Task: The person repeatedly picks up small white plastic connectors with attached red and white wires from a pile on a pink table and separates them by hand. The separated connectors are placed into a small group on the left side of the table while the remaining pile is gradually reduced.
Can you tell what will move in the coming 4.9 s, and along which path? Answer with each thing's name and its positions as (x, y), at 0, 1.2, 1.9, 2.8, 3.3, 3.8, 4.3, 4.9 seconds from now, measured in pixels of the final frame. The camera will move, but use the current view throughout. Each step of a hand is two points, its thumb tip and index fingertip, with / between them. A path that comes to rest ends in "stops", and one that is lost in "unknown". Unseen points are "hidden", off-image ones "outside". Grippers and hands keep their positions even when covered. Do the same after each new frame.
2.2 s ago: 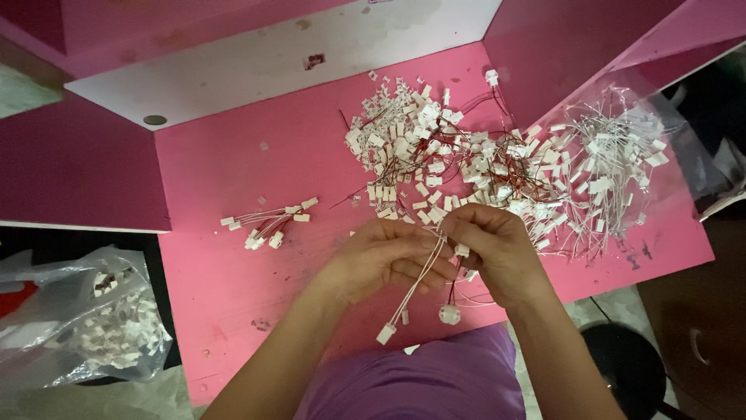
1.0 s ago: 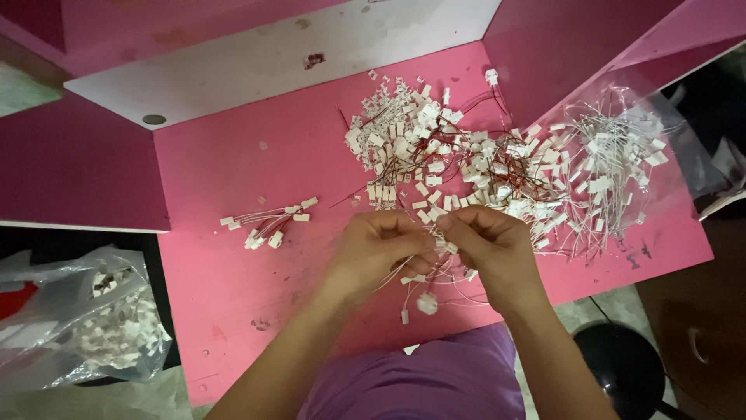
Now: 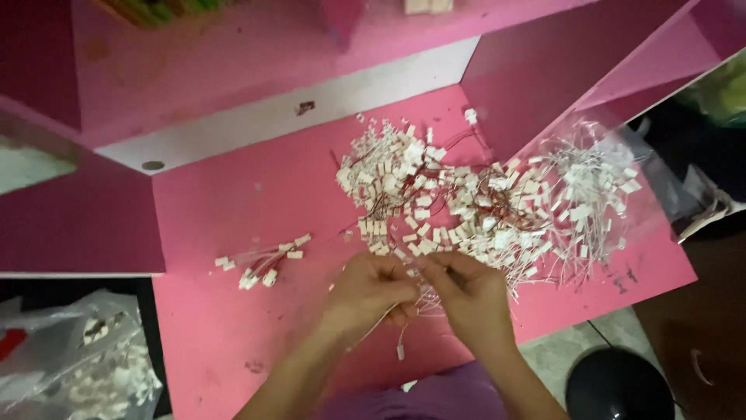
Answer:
white and red wire harness with white connectors: (410, 278) (413, 283) (407, 304) (400, 285) (408, 281) (375, 292) (253, 291) (253, 291)
left hand: (414, 289)/(411, 298) (410, 280)/(404, 285) (351, 243)/(353, 241) (401, 283)/(407, 269) (405, 288)/(406, 269) (364, 296)/(372, 284) (334, 186)/(330, 182) (392, 246)/(398, 234)
right hand: (429, 263)/(426, 260) (416, 261)/(413, 260) (427, 290)/(420, 296) (415, 278)/(407, 286) (427, 266)/(422, 268) (396, 285)/(394, 289) (436, 276)/(424, 278) (410, 251)/(400, 264)

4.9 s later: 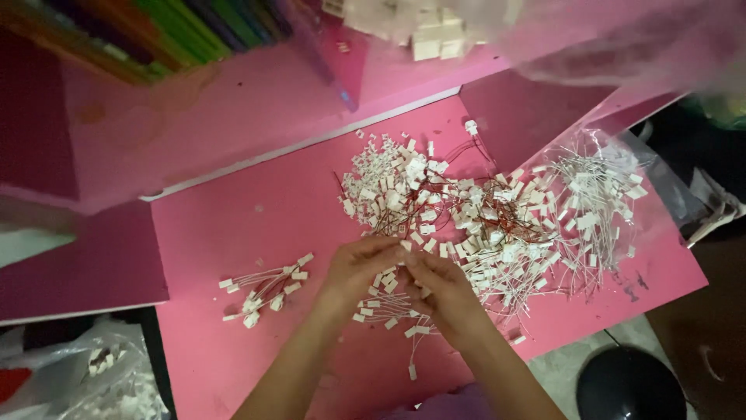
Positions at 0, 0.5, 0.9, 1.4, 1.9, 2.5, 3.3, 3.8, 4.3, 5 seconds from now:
red and black lead with white plug: (399, 251) (416, 281) (413, 298) (430, 311) (414, 325) (420, 296) (398, 325) (403, 314) (416, 289) (420, 284)
left hand: (396, 253)/(401, 239) (408, 277)/(416, 272) (404, 255)/(410, 250) (438, 287)/(441, 285) (433, 287)/(442, 287) (423, 291)/(429, 290) (421, 309)/(414, 319) (414, 302)/(414, 310) (410, 294)/(414, 299) (406, 273)/(408, 272)
right hand: (414, 257)/(405, 271) (433, 287)/(421, 314) (422, 303)/(405, 325) (463, 266)/(446, 271) (456, 272)/(455, 286) (453, 268)/(440, 252) (460, 290)/(442, 275) (445, 295)/(429, 286) (436, 289)/(422, 278) (444, 285)/(432, 285)

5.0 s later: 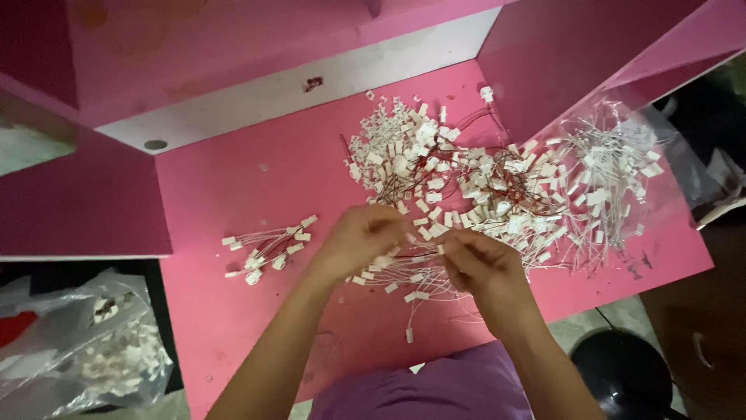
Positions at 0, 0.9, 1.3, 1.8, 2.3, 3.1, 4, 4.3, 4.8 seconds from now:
red and black lead with white plug: (422, 245) (422, 247) (413, 258) (407, 257) (412, 258) (435, 286) (530, 280) (408, 327) (418, 340)
white wire lead with small white connector: (411, 317) (411, 317) (411, 317) (411, 317) (411, 317) hidden (383, 272) (413, 273) (404, 281)
left hand: (408, 234)/(410, 234) (419, 250)/(418, 238) (416, 263)/(426, 248) (420, 261)/(424, 243) (424, 267)/(425, 246) (408, 310)/(401, 304) (382, 287)/(380, 294) (407, 269)/(411, 267) (419, 235)/(430, 234)
right hand: (447, 246)/(434, 246) (430, 248)/(423, 262) (427, 258)/(416, 265) (445, 245)/(439, 254) (444, 243)/(440, 248) (462, 251)/(459, 257) (557, 231)/(555, 254) (416, 295)/(406, 299) (420, 299)/(409, 303)

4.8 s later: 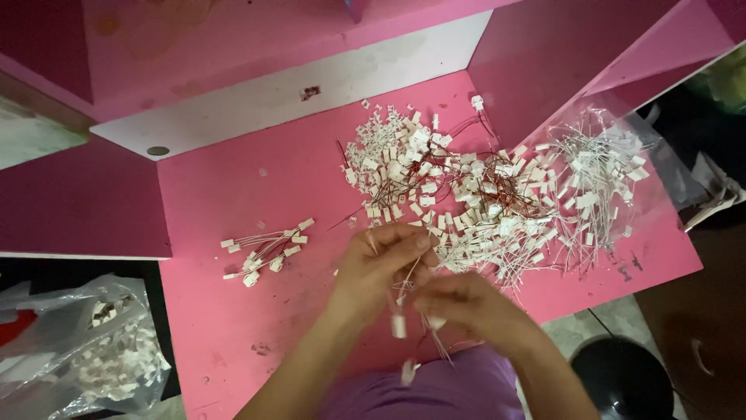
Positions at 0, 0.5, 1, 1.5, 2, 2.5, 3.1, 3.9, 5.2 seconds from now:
red and black lead with white plug: (420, 344) (445, 292) (443, 290) (446, 264) (437, 262) (432, 265) (432, 259) (421, 263) (430, 264)
white wire lead with small white connector: (406, 283) (417, 267) (412, 258) (407, 278) (404, 264) (405, 267) (400, 261) (398, 259) (420, 267)
left hand: (420, 240)/(430, 239) (430, 265)/(447, 248) (437, 267)/(441, 254) (429, 261)/(427, 256) (421, 265)/(419, 264) (422, 267)/(421, 262) (423, 266)/(422, 269) (420, 261)/(419, 253) (414, 275)/(397, 277)
right hand: (421, 303)/(411, 308) (476, 244)/(464, 236) (477, 245)/(464, 239) (464, 246)/(456, 247) (477, 251)/(462, 246) (462, 255)/(446, 251) (456, 255)/(439, 250) (443, 258)/(428, 252) (450, 262)/(435, 253)

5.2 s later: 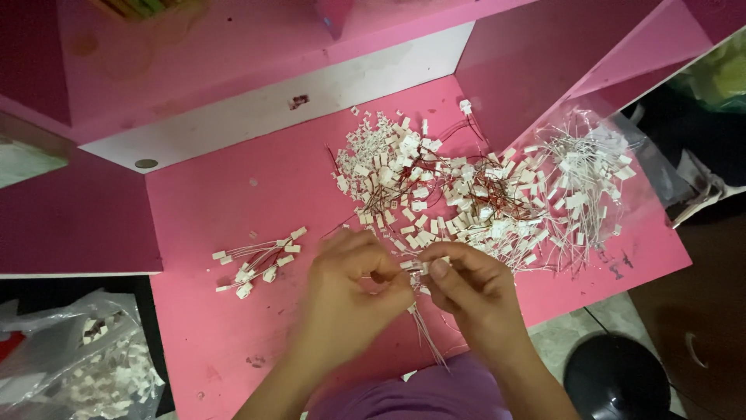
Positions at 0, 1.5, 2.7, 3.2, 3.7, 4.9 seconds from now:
red and black lead with white plug: (417, 270) (433, 277) (353, 305) (333, 286) (330, 288) (240, 284)
white wire lead with small white connector: (408, 272) (407, 315) (365, 321) (362, 300) (350, 291) hidden
heap of tiny white plastic clips: (368, 141) (388, 121) (329, 237) stops
left hand: (402, 280)/(385, 283) (377, 137)/(388, 117) (325, 252)/(320, 251) (373, 286)/(382, 269) (374, 291)/(381, 269) (276, 283)/(276, 273)
right hand: (437, 267)/(423, 258) (445, 294)/(436, 294) (407, 292)/(399, 301) (387, 288)/(380, 285) (400, 277)/(391, 273) (393, 290)/(389, 291)

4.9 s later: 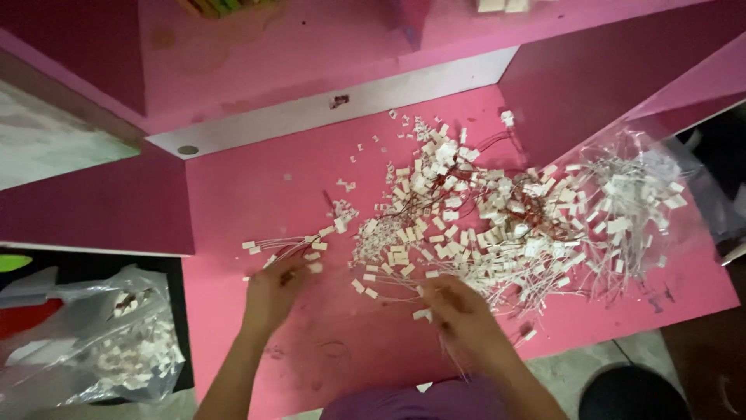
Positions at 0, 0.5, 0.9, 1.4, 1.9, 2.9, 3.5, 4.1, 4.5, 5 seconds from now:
red and black lead with white plug: (332, 209) (332, 209) (411, 254) (415, 294) (427, 331) (399, 330) (394, 331) (395, 324) (429, 292) (432, 300)
left hand: (307, 271)/(307, 261) (348, 232)/(331, 217) (416, 293)/(409, 266) (406, 253)/(419, 253) (444, 287)/(452, 293) (427, 295)/(429, 304) (421, 302)/(425, 313) (428, 298)/(426, 312) (425, 298)/(423, 310) (364, 245)/(363, 249)
right hand: (425, 291)/(420, 292) (428, 289)/(420, 294) (416, 275)/(407, 284) (431, 302)/(416, 285) (463, 267)/(452, 272) (453, 295)/(441, 277) (473, 286)/(458, 271) (447, 295)/(432, 280) (446, 291)/(433, 280) (467, 290)/(455, 289)

